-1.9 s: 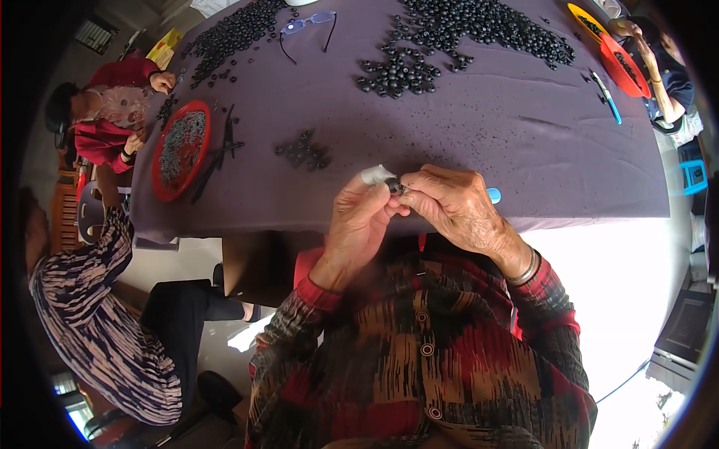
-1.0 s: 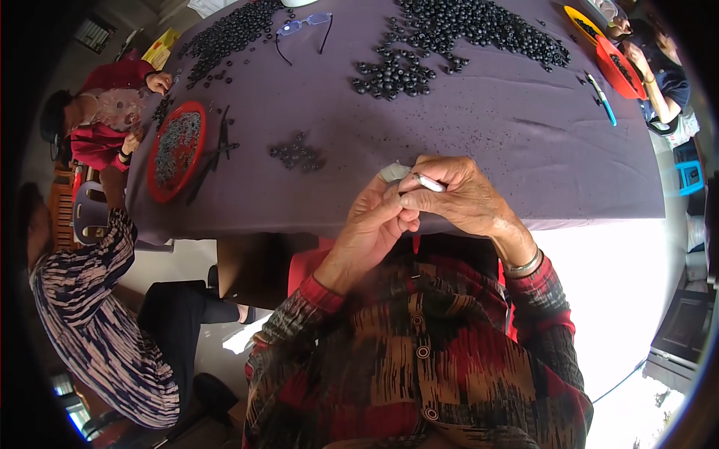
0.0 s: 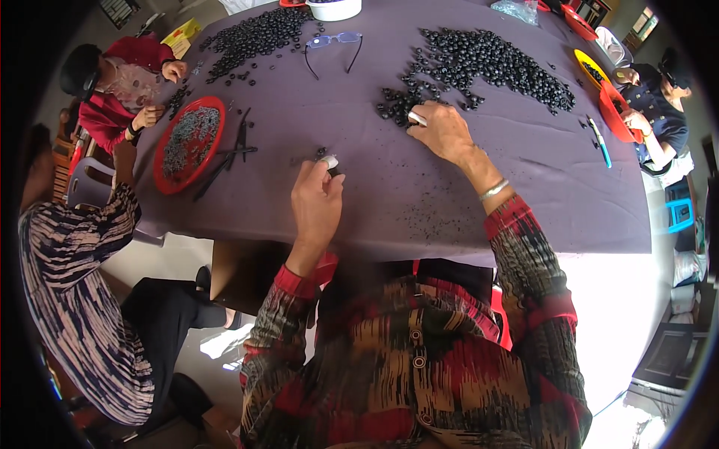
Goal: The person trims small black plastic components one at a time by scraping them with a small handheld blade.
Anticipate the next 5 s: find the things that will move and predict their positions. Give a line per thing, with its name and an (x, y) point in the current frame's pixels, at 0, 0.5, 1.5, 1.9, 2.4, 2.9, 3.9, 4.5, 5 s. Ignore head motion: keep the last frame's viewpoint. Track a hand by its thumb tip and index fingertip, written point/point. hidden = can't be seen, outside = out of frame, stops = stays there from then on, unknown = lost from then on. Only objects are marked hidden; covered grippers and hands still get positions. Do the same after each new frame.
small blade with white and blue handle: (418, 118) (436, 202) (430, 250) (430, 260) (429, 230) (429, 224) (501, 247) (455, 219) (464, 193)
small black plastic component: (335, 173) (341, 187) stops
small black plastic component: hidden (413, 199) (408, 209) (404, 206) (413, 216) (414, 216) hidden (426, 221) (433, 237)
left hand: (340, 176)/(331, 168) (409, 199)/(413, 182) (402, 211)/(407, 193) (396, 204)/(399, 188) (407, 217)/(410, 190) (409, 216)/(410, 186) (415, 219)/(409, 187) (423, 221)/(419, 186) (431, 243)/(431, 206)
right hand: (416, 130)/(415, 119) (422, 204)/(419, 191) (422, 229)/(420, 209) (420, 235)/(419, 213) (425, 239)/(429, 223) (427, 231)/(429, 221) (424, 214)/(434, 218) (431, 229)/(425, 214) (457, 193)/(466, 193)

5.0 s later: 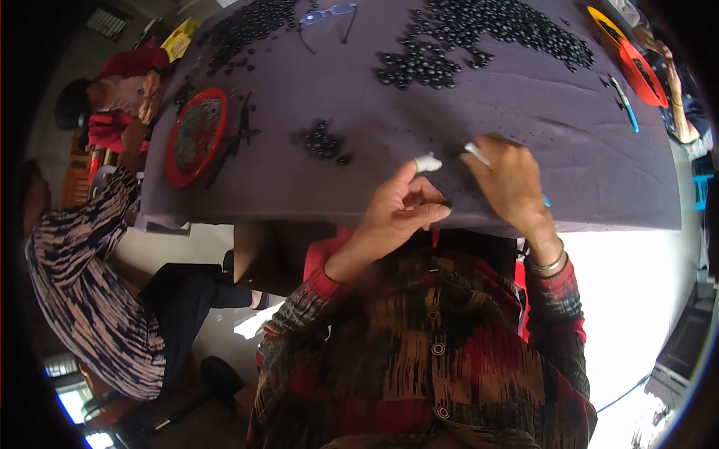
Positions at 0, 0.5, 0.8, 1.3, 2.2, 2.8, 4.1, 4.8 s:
small blade with white and blue handle: (477, 154) (489, 146) (490, 147) (488, 145) (502, 130) stops
small black plastic component: (446, 204) (334, 143) hidden hidden hidden hidden hidden hidden
left hand: (443, 211)/(441, 170) (335, 147)/(322, 137) (362, 158)/(307, 115) (356, 127)/(339, 112) (343, 111)/(335, 109) (339, 113)/(330, 111) (376, 79)/(257, 26) (347, 133)/(176, 62)
right hand: (470, 155)/(481, 155) (480, 147)/(495, 149) (481, 148)/(496, 149) (479, 148)/(493, 147) (504, 131)/(508, 128) (507, 135)/(509, 128) (506, 143)/(508, 132) (507, 142)/(509, 126)

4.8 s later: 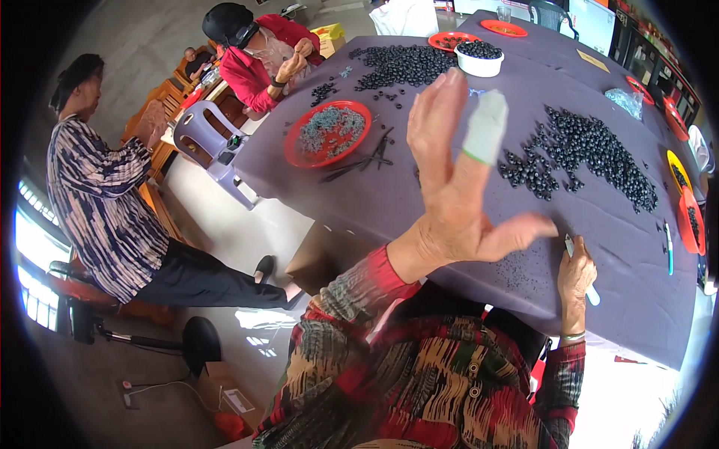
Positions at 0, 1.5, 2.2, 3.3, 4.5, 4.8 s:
small blade with white and blue handle: (570, 246) (573, 238) (571, 237) (530, 178) (547, 199) (554, 228)
small black plastic component: hidden hidden hidden hidden (525, 200) (527, 227)
left hand: (548, 215)/(489, 93) (509, 270)/(508, 262) (504, 252)/(502, 246) (500, 254)/(499, 248) (502, 231)/(507, 228) (522, 223)/(528, 217)
right hand: (569, 254)/(575, 241) (571, 243)/(576, 235) (571, 237)/(574, 238) (524, 185)/(528, 176) (526, 205)/(526, 196) (530, 231)/(531, 223)

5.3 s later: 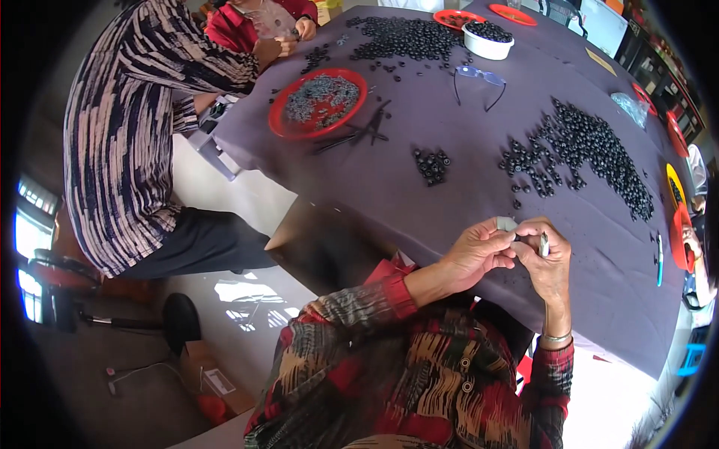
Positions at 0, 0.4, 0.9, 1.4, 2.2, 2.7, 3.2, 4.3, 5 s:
small blade with white and blue handle: (544, 245) (563, 233) (533, 248) (512, 255) (512, 248) (514, 249) (513, 247) (537, 241) (552, 244)
small black plastic component: (517, 238) (510, 232) (516, 241) (512, 239) (504, 236) (503, 236) (504, 236) (512, 241) (476, 199)
left hand: (509, 233)/(517, 228) (504, 228)/(508, 222) (509, 234)/(516, 231) (500, 229)/(507, 222) (498, 223)/(510, 220) (496, 227)/(509, 224) (496, 227)/(508, 227) (507, 238)/(516, 223) (475, 201)/(477, 195)
right hand: (513, 247)/(518, 235) (542, 224)/(541, 243) (511, 247)/(518, 233) (508, 247)/(509, 226) (509, 256)/(518, 237) (510, 257)/(518, 239) (511, 254)/(517, 237) (515, 246)/(512, 237) (543, 246)/(551, 252)

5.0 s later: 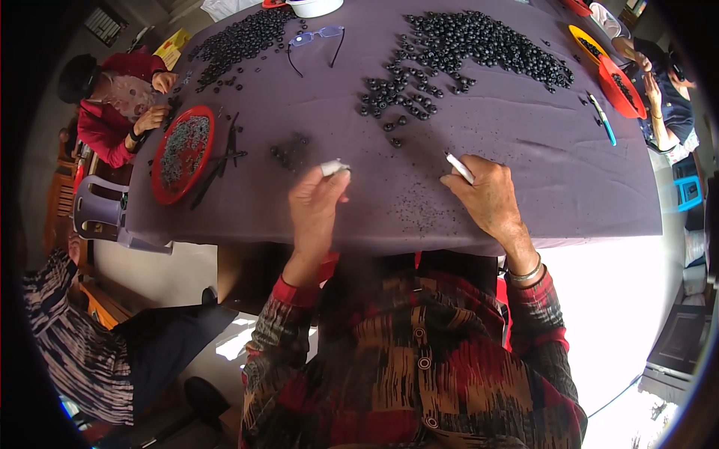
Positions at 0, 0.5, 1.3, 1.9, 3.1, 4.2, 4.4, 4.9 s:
small blade with white and blue handle: (461, 168) (429, 141) (420, 187) (437, 205) (422, 209) (406, 189) (438, 171) (432, 186)
small black plastic component: (346, 171) (324, 159) hidden hidden hidden hidden hidden hidden
small black plastic component: (397, 143) (397, 143) (402, 183) (407, 209) (385, 199) (415, 217) (400, 205) (404, 210)
left hand: (346, 174)/(346, 165) (323, 161)/(323, 158) (389, 186)/(391, 173) (399, 205)/(410, 194) (374, 200)/(382, 186) (403, 215)/(409, 203) (389, 205)/(394, 197) (397, 211)/(402, 190)
right hand: (450, 177)/(464, 177) (425, 148)/(435, 147) (407, 191)/(406, 177) (406, 222)/(405, 199) (410, 229)/(410, 191) (414, 193)/(406, 179) (431, 179)/(429, 166) (405, 198)/(402, 206)

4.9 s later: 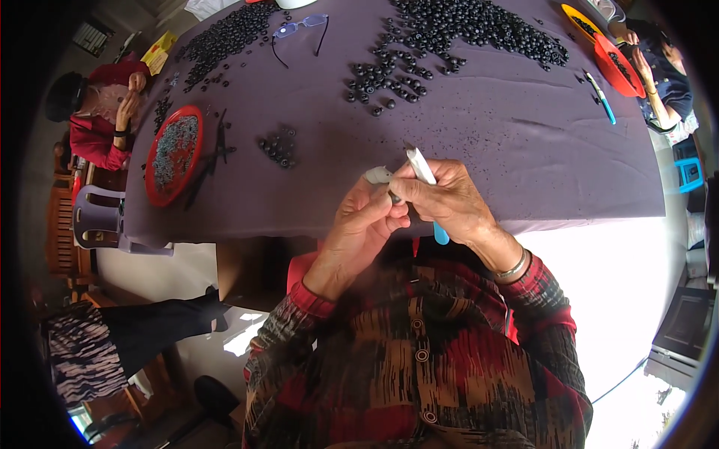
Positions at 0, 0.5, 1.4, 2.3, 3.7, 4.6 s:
small blade with white and blue handle: (422, 169) (446, 148) (412, 155) (416, 226) (398, 201) (437, 180)
small black plastic component: (394, 195) (338, 167) (303, 159) (303, 159) (303, 159) hidden
small black plastic component: (376, 111) (376, 111) (378, 172) (389, 192) (382, 192) (398, 196)
left hand: (388, 197)/(392, 175) (339, 169)/(338, 159) (358, 174)/(365, 157) (380, 189)/(396, 179) (369, 191)/(380, 179) (388, 193)/(397, 178)
right hand: (394, 183)/(392, 191) (433, 164)/(438, 168) (381, 180)/(375, 168) (401, 206)/(393, 189) (400, 211)/(397, 188) (411, 193)/(406, 187)

